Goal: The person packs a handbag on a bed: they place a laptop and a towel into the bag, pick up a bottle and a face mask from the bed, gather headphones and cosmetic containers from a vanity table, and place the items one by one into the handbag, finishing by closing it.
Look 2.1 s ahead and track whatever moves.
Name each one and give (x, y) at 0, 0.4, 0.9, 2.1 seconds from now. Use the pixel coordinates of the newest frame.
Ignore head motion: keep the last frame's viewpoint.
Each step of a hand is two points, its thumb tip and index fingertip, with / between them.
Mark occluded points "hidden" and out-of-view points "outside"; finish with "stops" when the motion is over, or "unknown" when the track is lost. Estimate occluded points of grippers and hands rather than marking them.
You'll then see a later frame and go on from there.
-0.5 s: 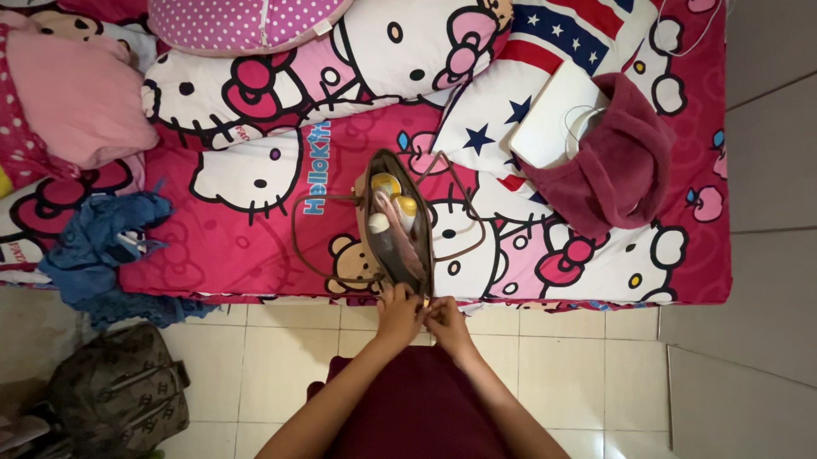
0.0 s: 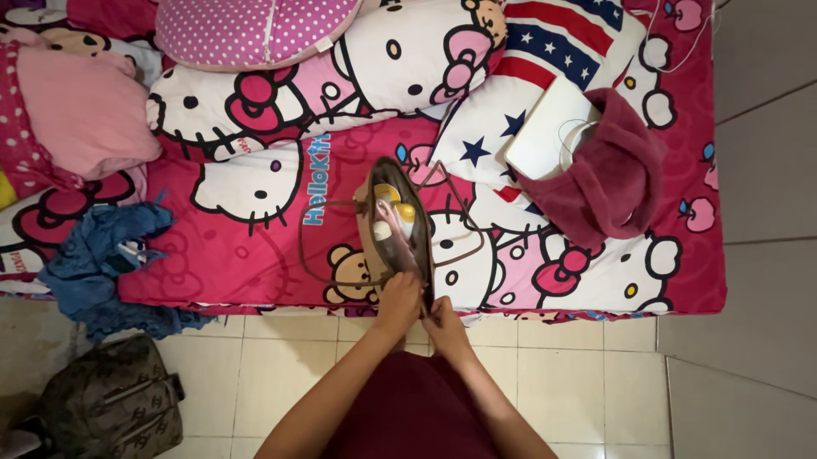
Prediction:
brown leather handbag: (397, 235) (405, 238) (416, 250) (405, 245)
left hand: (420, 289)/(419, 285) (422, 247)/(420, 241) (420, 237)/(416, 232) (410, 244)/(416, 226)
right hand: (425, 319)/(434, 310) (444, 315)/(454, 308) (469, 322)/(477, 315) (433, 270)/(430, 258)

